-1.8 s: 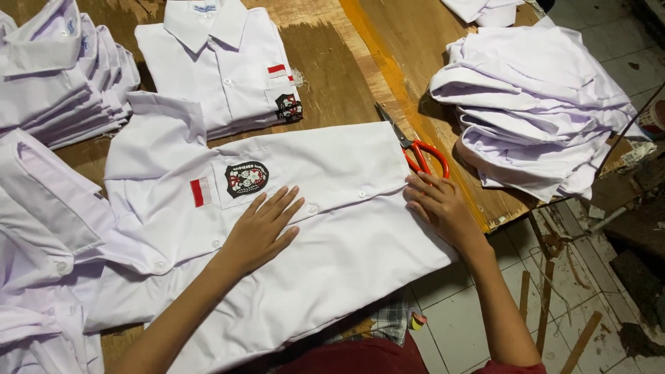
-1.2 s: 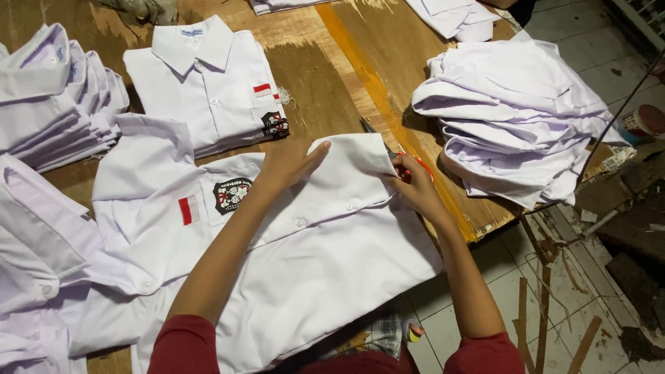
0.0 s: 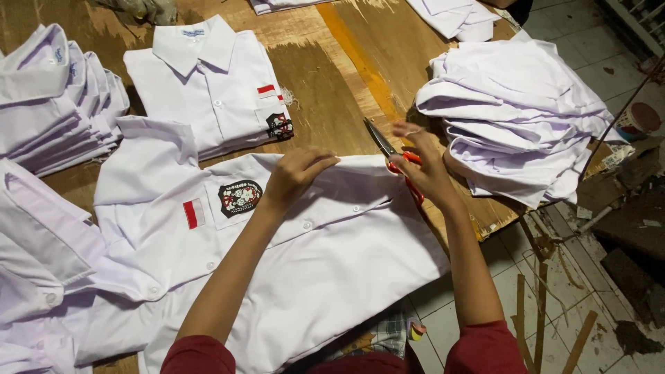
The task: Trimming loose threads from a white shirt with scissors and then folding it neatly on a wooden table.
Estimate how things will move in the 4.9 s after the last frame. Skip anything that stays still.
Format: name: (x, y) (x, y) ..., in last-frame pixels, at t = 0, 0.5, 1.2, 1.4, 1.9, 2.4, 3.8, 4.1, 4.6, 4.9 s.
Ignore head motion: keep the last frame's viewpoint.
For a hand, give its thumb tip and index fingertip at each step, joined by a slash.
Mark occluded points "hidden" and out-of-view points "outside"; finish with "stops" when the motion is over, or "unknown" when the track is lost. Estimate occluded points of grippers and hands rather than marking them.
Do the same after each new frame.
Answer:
left hand: (328, 160)/(337, 160) (305, 142)/(300, 144) (313, 161)/(319, 144) (307, 149)/(300, 138) (289, 139)/(278, 137) (240, 150)/(235, 163) (256, 233)/(254, 204) (265, 237)/(264, 208) (294, 242)/(298, 218) (376, 201)/(376, 194)
right hand: (387, 158)/(389, 130) (372, 133)/(371, 125) (390, 95)/(388, 91) (365, 118)/(374, 121) (363, 113)/(365, 120) (368, 116)/(370, 109) (344, 179)/(335, 161) (380, 164)/(373, 147) (423, 206)/(428, 202) (407, 200)/(417, 191)

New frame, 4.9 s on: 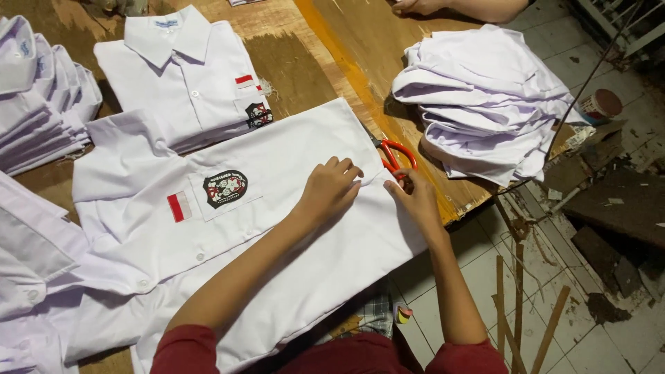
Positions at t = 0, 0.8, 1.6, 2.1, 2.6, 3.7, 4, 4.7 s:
white short-sleeved shirt with pocket badge: (251, 234) (253, 234) (251, 234) (259, 227) (268, 223) (278, 219) (279, 218) (271, 227)
left hand: (356, 186)/(356, 180) (351, 161)/(348, 170) (332, 122)/(308, 106) (323, 97)/(326, 71) (343, 85)/(338, 68) (388, 157)/(380, 162) (372, 154)/(377, 148) (348, 103)/(348, 92)
right hand: (386, 184)/(395, 176) (393, 186)/(396, 184) (378, 201)/(392, 187) (396, 185)/(401, 173) (403, 168)/(406, 161) (378, 191)/(378, 169) (412, 163)/(406, 157) (378, 159)/(385, 151)

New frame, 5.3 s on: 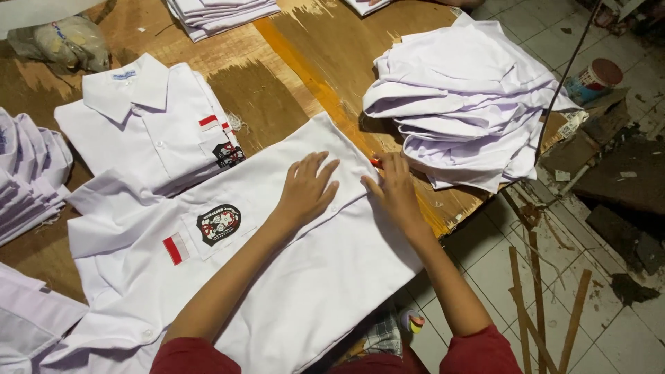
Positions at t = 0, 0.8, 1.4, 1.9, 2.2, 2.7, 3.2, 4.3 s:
white short-sleeved shirt with pocket badge: (253, 266) (255, 268) (253, 268) (252, 268) (252, 268) (251, 272) (251, 271) (244, 282)
left hand: (336, 183)/(337, 163) (337, 190)/(338, 164) (333, 189)/(337, 164) (339, 194)/(336, 163) (339, 194)/(339, 166) (348, 235)/(357, 206) (344, 245)/(358, 220) (202, 343)/(208, 317)
right hand: (362, 178)/(374, 159) (337, 136)/(347, 125) (322, 124)/(322, 109) (353, 189)/(346, 167) (359, 222)/(350, 199) (397, 255)/(392, 230) (420, 241)/(423, 220) (257, 309)/(237, 283)

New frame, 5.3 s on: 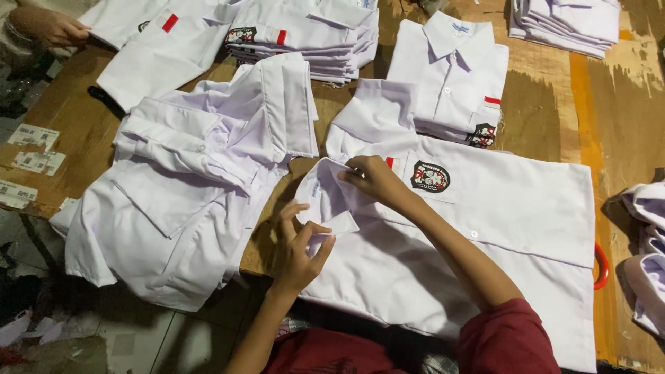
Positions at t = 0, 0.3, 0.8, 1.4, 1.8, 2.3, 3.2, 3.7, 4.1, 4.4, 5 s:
white short-sleeved shirt with pocket badge: (431, 226) (432, 230) (427, 231) (462, 240) (438, 232) (441, 258) (414, 259) (411, 252) stops
left hand: (331, 236)/(323, 231) (319, 243)/(269, 208) (307, 219)/(282, 184) (395, 99)/(413, 94) (418, 284)/(422, 267) (336, 275)/(333, 270) (378, 141)/(365, 139) (386, 135)/(366, 131) (374, 127)/(363, 125) (415, 133)/(401, 133) (445, 133)/(440, 131)
right hand: (343, 177)/(347, 174) (364, 160)/(358, 131) (454, 155)/(474, 163) (582, 267)/(580, 276) (528, 247)/(527, 245) (577, 254)/(561, 244) (542, 187)/(547, 183) (533, 190)/(536, 180) (498, 166)/(499, 166) (499, 143)/(505, 133) (461, 149)/(465, 140)

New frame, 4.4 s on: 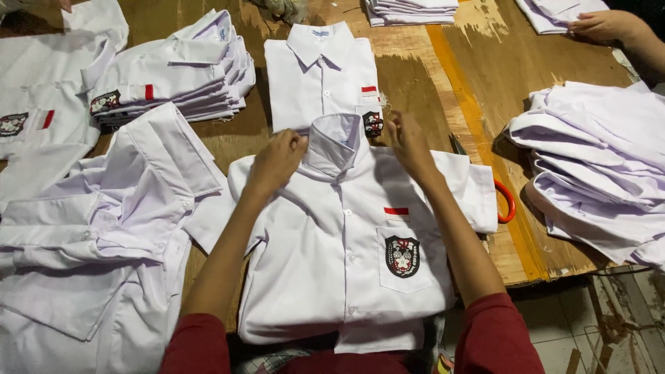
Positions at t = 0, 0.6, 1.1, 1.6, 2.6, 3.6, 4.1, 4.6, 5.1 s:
left hand: (306, 141)/(298, 144) (334, 132)/(332, 130) (321, 112)/(320, 135) (309, 110)/(309, 136) (321, 120)/(315, 121) (300, 152)/(307, 147) (323, 168)/(302, 147) (300, 168)/(316, 158) (309, 144)/(322, 140)
right hand: (386, 124)/(389, 114) (359, 140)/(360, 130) (362, 143)/(363, 144) (364, 137)/(357, 147) (380, 147)/(376, 131) (383, 137)/(376, 139) (371, 129)/(367, 140) (364, 149)/(363, 145) (358, 151)/(350, 140)

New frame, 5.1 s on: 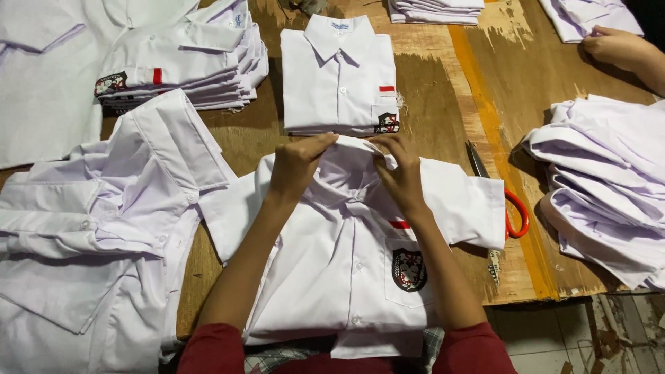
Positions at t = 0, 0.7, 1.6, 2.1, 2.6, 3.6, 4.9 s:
white short-sleeved shirt with pocket badge: (356, 258) (356, 257) (357, 267) (356, 266) (355, 266) (355, 261) (357, 273)
left hand: (325, 144)/(339, 141) (298, 165)/(289, 161) (332, 155)/(324, 164) (328, 150)/(326, 153) (329, 160)/(323, 155) (377, 151)/(372, 144) (328, 203)/(316, 177)
right hand: (376, 155)/(369, 142) (387, 146)/(394, 161) (329, 181)/(345, 181) (341, 173)/(336, 162) (377, 156)/(367, 153) (371, 159)/(372, 149) (344, 216)/(347, 183)

